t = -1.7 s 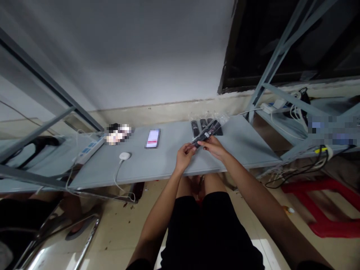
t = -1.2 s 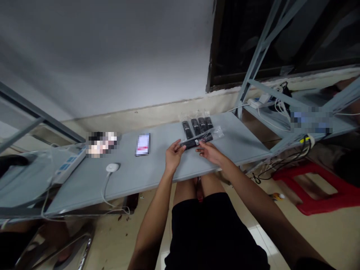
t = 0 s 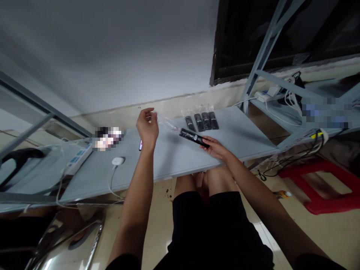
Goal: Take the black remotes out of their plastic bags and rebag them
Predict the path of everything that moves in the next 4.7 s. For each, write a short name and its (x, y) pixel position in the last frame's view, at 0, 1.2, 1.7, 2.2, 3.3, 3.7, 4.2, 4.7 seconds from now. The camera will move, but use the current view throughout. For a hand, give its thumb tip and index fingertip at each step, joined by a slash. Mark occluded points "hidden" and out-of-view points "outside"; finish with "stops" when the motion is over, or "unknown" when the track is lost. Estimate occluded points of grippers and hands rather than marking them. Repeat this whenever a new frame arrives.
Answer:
black remote control: (195, 138) (212, 130) (199, 129) (194, 131) (182, 131) (186, 131) stops
clear plastic bag: (168, 122) (183, 145) (179, 140) stops
left hand: (157, 114)/(154, 111) (179, 149)/(183, 142) (185, 147)/(188, 138) (187, 135)/(191, 129) (176, 135)/(177, 129) stops
right hand: (202, 141)/(202, 138) (212, 125)/(211, 126) (200, 140)/(201, 137) (194, 133)/(194, 131) (198, 132)/(200, 133) (198, 133)/(199, 127) stops

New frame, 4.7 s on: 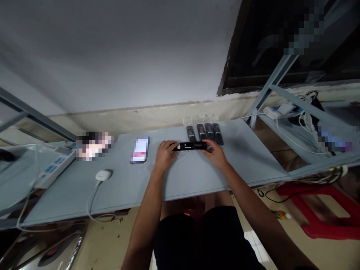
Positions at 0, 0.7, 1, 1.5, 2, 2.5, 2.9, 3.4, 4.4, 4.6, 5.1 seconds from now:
black remote control: (188, 146) (189, 145) (194, 149) (200, 152) (211, 141) (208, 144) (208, 144) (201, 148) (193, 178) (195, 174) (194, 175)
clear plastic bag: (179, 157) (179, 157) (179, 156) (180, 154) (180, 153) (188, 158) (171, 172) (184, 173) (194, 174) (196, 170) (194, 170)
left hand: (178, 150)/(180, 144) (180, 150)/(181, 143) (187, 152)/(190, 146) (195, 157)/(198, 151) (186, 158)/(182, 144) (193, 161)/(194, 149) (201, 158)/(199, 146) (196, 150)/(197, 149) (202, 147)/(200, 150) (199, 145)/(195, 148) (197, 150)/(192, 144)
right hand: (203, 150)/(202, 141) (204, 146)/(203, 142) (203, 147)/(202, 145) (202, 153)/(203, 151) (209, 145)/(213, 137) (204, 146)/(221, 131) (203, 147)/(220, 131) (202, 151)/(210, 133) (201, 155)/(200, 159) (204, 149)/(202, 152) (199, 154)/(198, 155)

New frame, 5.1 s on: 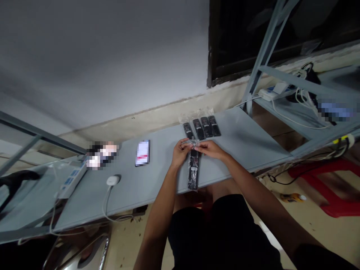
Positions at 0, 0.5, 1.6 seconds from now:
black remote control: (193, 169) (196, 164) (227, 123)
clear plastic bag: (193, 164) (196, 161) (227, 121)
left hand: (193, 145)/(189, 140) (193, 146)/(194, 146) (196, 149)/(194, 147)
right hand: (195, 148)/(196, 150) (198, 147)/(195, 145) (224, 115)/(226, 112)

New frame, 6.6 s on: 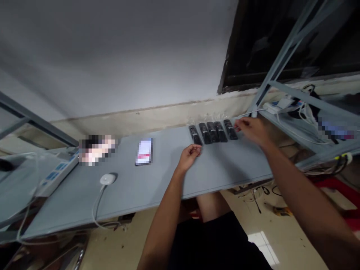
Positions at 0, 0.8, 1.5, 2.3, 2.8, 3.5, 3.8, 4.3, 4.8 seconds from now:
black remote control: (221, 132) (218, 129) (203, 134) (205, 146) (204, 149) (214, 137) (205, 137) (201, 138) (202, 142)
clear plastic bag: (220, 130) (218, 126) (203, 134) (184, 138) (165, 156) (190, 159) (192, 159) (199, 157) (194, 160)
left hand: (203, 149)/(202, 149) (203, 149)/(201, 147) (184, 135)/(181, 134) (164, 127)/(160, 124) (190, 155)/(195, 142) (189, 163)/(190, 152) (195, 165)/(196, 154) (204, 155)/(206, 151) (194, 146)/(198, 138)

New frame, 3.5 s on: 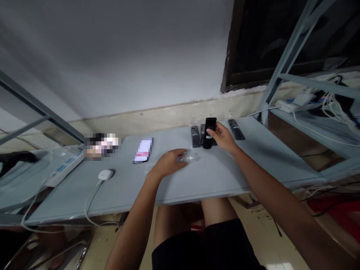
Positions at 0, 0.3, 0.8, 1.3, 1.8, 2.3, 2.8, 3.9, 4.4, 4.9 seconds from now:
black remote control: (209, 133) (202, 134) (197, 135) (198, 139) (183, 140) (188, 138) (189, 139) (190, 140) (188, 137) (196, 140)
clear plastic bag: (186, 159) (188, 159) (195, 156) (191, 159) stops
left hand: (186, 163)/(187, 152) (191, 165)/(193, 153) (200, 155)/(204, 150) (192, 145)/(196, 136) (180, 145)/(182, 137) (180, 146)/(182, 138) (180, 145)/(182, 138) (180, 145)/(182, 138) (182, 143)/(184, 136) (191, 145)/(193, 138)
right hand: (207, 131)/(208, 127) (201, 145)/(200, 140) (202, 139)/(203, 136) (200, 142)/(199, 137) (207, 135)/(206, 133) (204, 142)/(203, 133) (206, 142)/(203, 132) (206, 142)/(202, 131) (206, 132)/(204, 134) (202, 134)/(201, 136)

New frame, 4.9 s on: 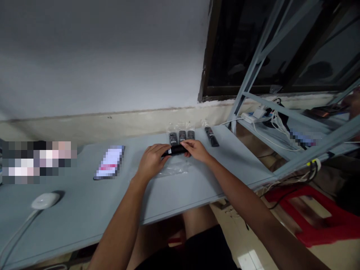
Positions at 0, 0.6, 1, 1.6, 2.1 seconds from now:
black remote control: (175, 151) (179, 152) (187, 134) (188, 140) (181, 141)
clear plastic bag: (173, 170) (173, 170) (173, 170) (151, 166) (141, 170)
left hand: (170, 156)/(172, 147) (175, 157)/(179, 147) (182, 174)/(182, 152) (173, 162)/(174, 147) (173, 157)/(172, 145)
right hand: (181, 143)/(180, 145) (180, 146)/(185, 150) (188, 138)/(191, 138) (186, 144)/(198, 125) (178, 148)/(194, 126)

